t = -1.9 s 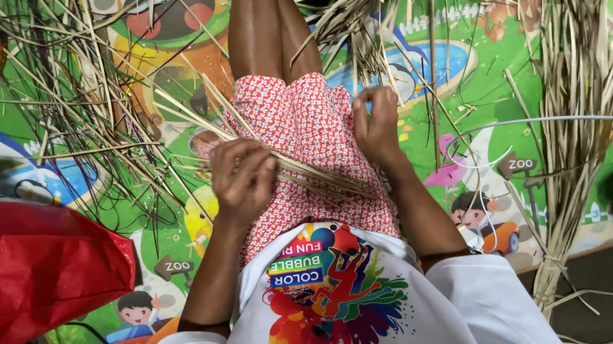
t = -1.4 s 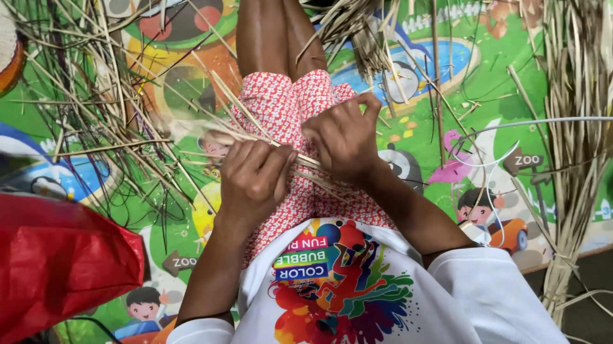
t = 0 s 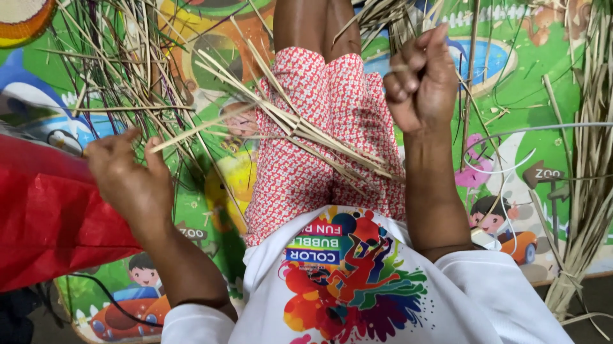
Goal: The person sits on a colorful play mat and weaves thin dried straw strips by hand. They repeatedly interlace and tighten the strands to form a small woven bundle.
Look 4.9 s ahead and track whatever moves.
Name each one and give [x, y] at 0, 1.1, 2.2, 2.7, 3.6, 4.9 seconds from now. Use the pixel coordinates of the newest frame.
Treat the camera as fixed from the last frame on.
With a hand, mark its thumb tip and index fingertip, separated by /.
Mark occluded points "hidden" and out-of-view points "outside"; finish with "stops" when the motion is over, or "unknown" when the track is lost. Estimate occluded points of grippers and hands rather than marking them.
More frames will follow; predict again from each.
single thin straw strip: [199, 129] [311, 83] [277, 99] [343, 97] [277, 86] [300, 116]
left hand: [153, 137]/[135, 129] [305, 95]/[304, 101] [211, 98]/[190, 101] [189, 142]/[178, 80] [275, 75]/[276, 65] [155, 36]/[87, 8]
right hand: [447, 31]/[421, 44] [321, 74]/[313, 62] [371, 42]/[357, 50] [379, 41]/[367, 50] [291, 109]/[288, 128] [313, 119]/[310, 121]

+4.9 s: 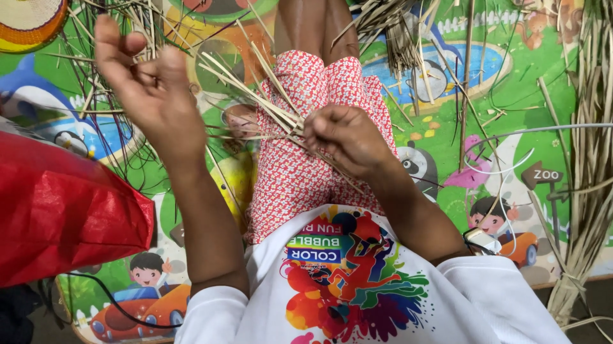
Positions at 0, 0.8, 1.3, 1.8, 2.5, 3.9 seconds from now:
single thin straw strip: [302, 124] [319, 84] [289, 131] hidden hidden hidden
left hand: [165, 49]/[103, 24] [301, 113]/[302, 110] [275, 136]/[274, 134] [283, 136]/[282, 134] [288, 134]/[285, 134] [286, 127]/[283, 130]
right hand: [314, 127]/[311, 129] [313, 102]/[309, 105] [303, 134]/[302, 125] [291, 150]/[298, 140] [312, 112]/[296, 134] [298, 155]/[301, 150]

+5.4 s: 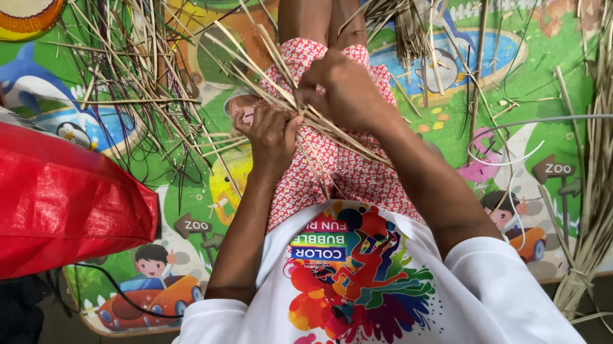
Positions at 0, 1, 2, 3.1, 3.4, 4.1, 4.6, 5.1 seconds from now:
left hand: [302, 118]/[295, 122] [299, 117]/[299, 122] [297, 110]/[297, 109] [305, 117]/[302, 124] [303, 114]/[301, 124] [290, 104]/[287, 109] [294, 104]/[288, 106] [299, 104]/[295, 113]
right hand: [297, 93]/[303, 93] [283, 98]/[294, 107] [316, 128]/[312, 125] [295, 70]/[285, 77] [295, 83]/[300, 99] [307, 132]/[308, 131] [309, 118]/[308, 116] [312, 110]/[312, 102]

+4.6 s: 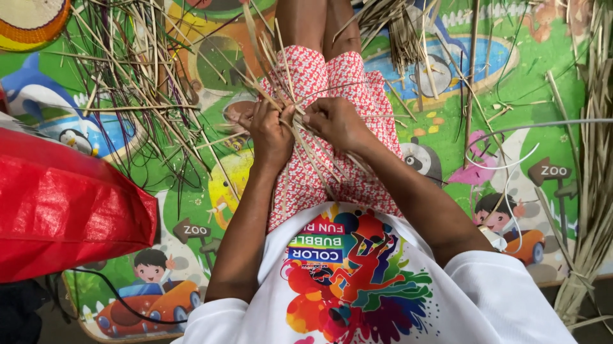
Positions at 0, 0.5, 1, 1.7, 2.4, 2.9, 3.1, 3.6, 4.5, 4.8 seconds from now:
left hand: [292, 106]/[287, 109] [297, 106]/[293, 114] [300, 103]/[295, 105] [311, 100]/[302, 100] [264, 117]/[265, 107] [279, 121]/[275, 122] [276, 118]/[273, 121] [286, 157]/[286, 148] [293, 116]/[288, 117] [290, 123]/[280, 131]
right hand: [307, 120]/[306, 118] [310, 112]/[310, 104] [299, 149]/[311, 94] [281, 133]/[284, 129] [285, 130]/[294, 135] [283, 132]/[293, 138] [282, 131]/[291, 139] [282, 119]/[286, 131] [287, 138]/[296, 137] [291, 127]/[298, 130]

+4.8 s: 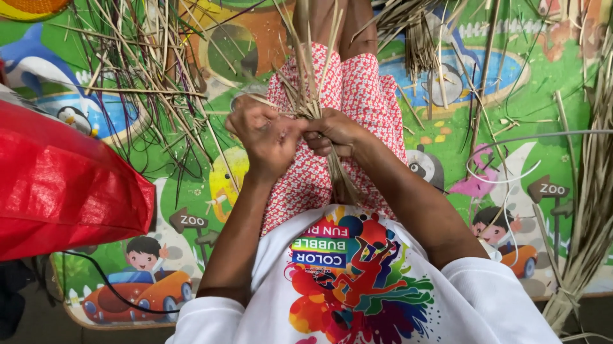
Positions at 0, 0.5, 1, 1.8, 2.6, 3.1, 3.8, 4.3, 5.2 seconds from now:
woven bundle of straw strips: [311, 111] [310, 114] [320, 96] [309, 130] [313, 128] [304, 124] [309, 124] [305, 107] [326, 116]
left hand: [302, 121]/[291, 129] [310, 116]/[313, 100] [290, 126]/[259, 109] [260, 70]/[276, 73] [313, 99]/[313, 83] [276, 50]/[290, 71] [282, 47]/[293, 69] [268, 27]/[282, 54] [286, 13]/[288, 30]
right hand: [301, 125]/[308, 128] [298, 135]/[303, 135] [312, 117]/[312, 104] [324, 146]/[326, 131] [307, 146]/[316, 156] [294, 144]/[312, 151] [359, 174]/[390, 97] [307, 128]/[310, 131] [324, 140]/[320, 109]

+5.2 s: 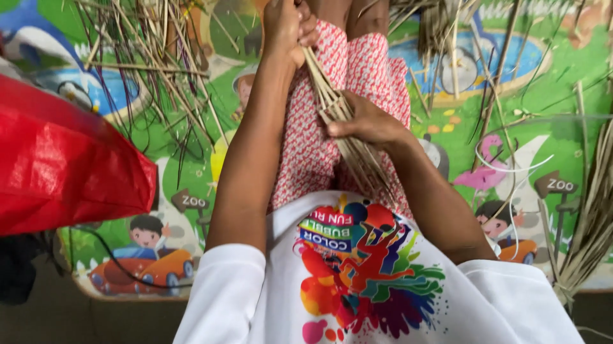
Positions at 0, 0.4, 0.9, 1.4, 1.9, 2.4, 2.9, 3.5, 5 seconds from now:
woven bundle of straw strips: [332, 103] [316, 96] [310, 104] [318, 123] [322, 101] [300, 88] [294, 95] [310, 79] [312, 83]
left hand: outside/[296, 7] outside outside [341, 113]/[346, 102] [312, 119]/[287, 60] [301, 43]/[306, 39] [255, 28]/[265, 39] outside/[283, 8] [285, 6]/[289, 27]
right hand: [329, 130]/[327, 95] [306, 117]/[319, 128] [314, 120]/[330, 145] [311, 114]/[317, 136] [324, 104]/[325, 126] [306, 98]/[307, 120] [374, 167]/[384, 167] [297, 135]/[316, 42] [312, 101]/[316, 110]

